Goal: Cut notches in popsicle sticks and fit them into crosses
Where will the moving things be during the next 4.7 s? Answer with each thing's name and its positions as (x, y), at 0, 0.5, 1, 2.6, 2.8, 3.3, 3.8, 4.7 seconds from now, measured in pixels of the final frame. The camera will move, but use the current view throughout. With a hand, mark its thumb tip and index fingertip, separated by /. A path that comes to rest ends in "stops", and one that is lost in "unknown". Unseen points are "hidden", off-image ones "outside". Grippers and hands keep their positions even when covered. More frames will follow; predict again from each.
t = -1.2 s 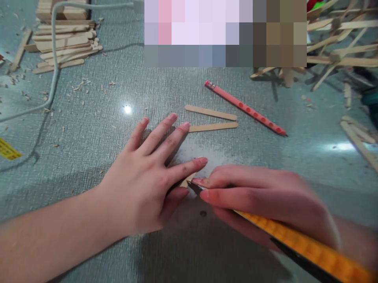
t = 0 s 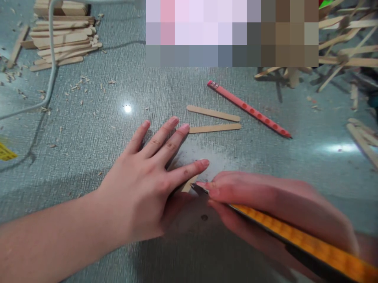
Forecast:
yellow and black utility knife: (283, 235) (280, 238) hidden (281, 246) (287, 251) (316, 220) (332, 227) (333, 236)
wooden popsicle stick: (189, 184) (189, 184) (189, 184) (189, 186) (189, 185) (192, 178) (200, 188) (202, 195)
left hand: (186, 195)/(205, 164) (187, 194)/(205, 164) (189, 195)/(205, 164) (189, 195)/(204, 163) (189, 194)/(204, 164) (191, 194)/(186, 187) (184, 183)/(190, 187) (183, 193)/(191, 203)

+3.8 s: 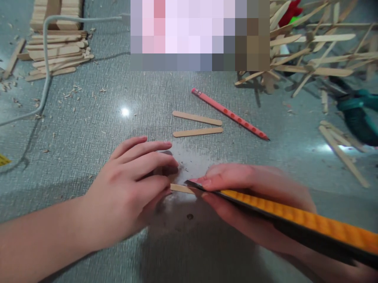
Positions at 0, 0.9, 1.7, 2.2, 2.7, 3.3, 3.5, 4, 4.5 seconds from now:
yellow and black utility knife: (283, 219) (283, 226) (278, 233) (297, 228) (297, 217) (302, 217) (299, 215) (299, 186) (305, 171)
wooden popsicle stick: (183, 189) (185, 195) (181, 194) (183, 198) (184, 198) (186, 198) (185, 197) (190, 198) (194, 202)
left hand: (169, 184)/(175, 187) (168, 193)/(175, 202) (174, 193)/(169, 199) (176, 205)/(170, 206) (179, 206)/(170, 204) (178, 208)/(172, 207) (176, 206)/(170, 207) (179, 206)/(174, 202) (180, 205)/(174, 205)
right hand: (207, 190)/(204, 198) (206, 199)/(201, 207) (203, 210)/(198, 218) (199, 206)/(200, 213) (197, 202)/(199, 210) (199, 202)/(202, 208) (201, 200)/(202, 208) (197, 194)/(199, 196) (201, 188)/(211, 190)

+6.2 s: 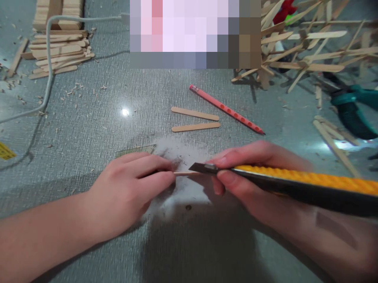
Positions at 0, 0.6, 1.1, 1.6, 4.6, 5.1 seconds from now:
yellow and black utility knife: (286, 182) (270, 202) (261, 201) (258, 218) hidden (325, 213)
wooden popsicle stick: (188, 174) (180, 173) (178, 172) (178, 172) (181, 182) (182, 183)
left hand: (164, 178)/(173, 183) (163, 172)/(173, 174) (165, 174)/(166, 182) (167, 170)/(168, 177) (170, 190)/(170, 193) (168, 195)/(158, 208)
right hand: (213, 172)/(215, 170) (200, 183)/(197, 188) (198, 185)/(195, 190) (204, 191)/(191, 194) unknown

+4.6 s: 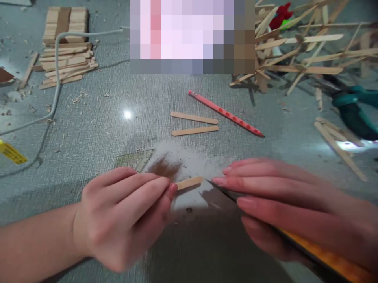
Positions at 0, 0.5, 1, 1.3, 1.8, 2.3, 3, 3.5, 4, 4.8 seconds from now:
yellow and black utility knife: hidden (314, 216) (375, 219) (235, 189) (258, 162) (263, 165) (287, 188) (290, 222) (327, 263) (297, 259)
wooden popsicle stick: (181, 186) (182, 186) (190, 201) (166, 150) (147, 171) (180, 199) (194, 185) (193, 190) stops
left hand: (170, 193)/(170, 196) (168, 198)/(159, 210) (161, 204)/(156, 219) (147, 160)/(157, 145) (153, 173)/(147, 153) (194, 200)/(186, 174) (201, 180)/(195, 163) (193, 178)/(189, 165) (193, 176)/(189, 164) (192, 170)/(187, 158)

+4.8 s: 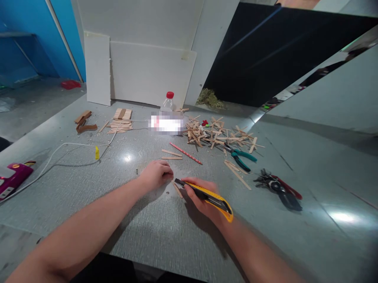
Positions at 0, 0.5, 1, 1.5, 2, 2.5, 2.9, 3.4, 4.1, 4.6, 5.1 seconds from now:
yellow and black utility knife: (206, 196) (213, 179) (214, 184) (206, 190) (204, 190) (205, 191) (204, 191) (202, 192) (201, 191) stops
left hand: (175, 175)/(173, 171) (176, 211)/(178, 186) (174, 198)/(176, 182) (174, 196)/(176, 181) (173, 198)/(176, 180) (174, 197)/(176, 179) (174, 197)/(175, 179) (176, 204)/(175, 181) (177, 205)/(174, 181) (176, 205)/(175, 181) (176, 199)/(176, 182)
right hand: (186, 186)/(180, 184) (192, 171)/(192, 169) (191, 178)/(188, 177) (187, 185)/(183, 181) (188, 186)/(182, 183) (188, 186)/(182, 183) (188, 185)/(181, 183) (187, 185)/(179, 183) (188, 186)/(181, 183) stops

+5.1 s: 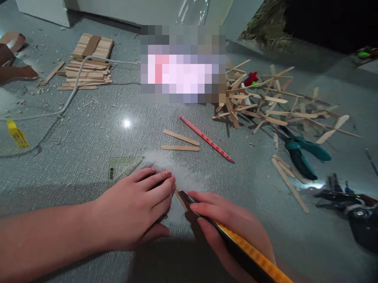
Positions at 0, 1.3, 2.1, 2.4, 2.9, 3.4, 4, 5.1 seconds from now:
yellow and black utility knife: (233, 241) (228, 242) (228, 251) (233, 244) (232, 244) (227, 245) (228, 252) (233, 244)
left hand: (171, 230)/(175, 192) (170, 229)/(175, 191) (165, 213)/(172, 195) stops
right hand: (202, 214)/(190, 214) (196, 210)/(183, 211) (202, 222)/(189, 223) (205, 219)/(192, 221) (200, 216)/(187, 216) (198, 218)/(184, 216) (200, 223)/(185, 222) (200, 216)/(188, 215)

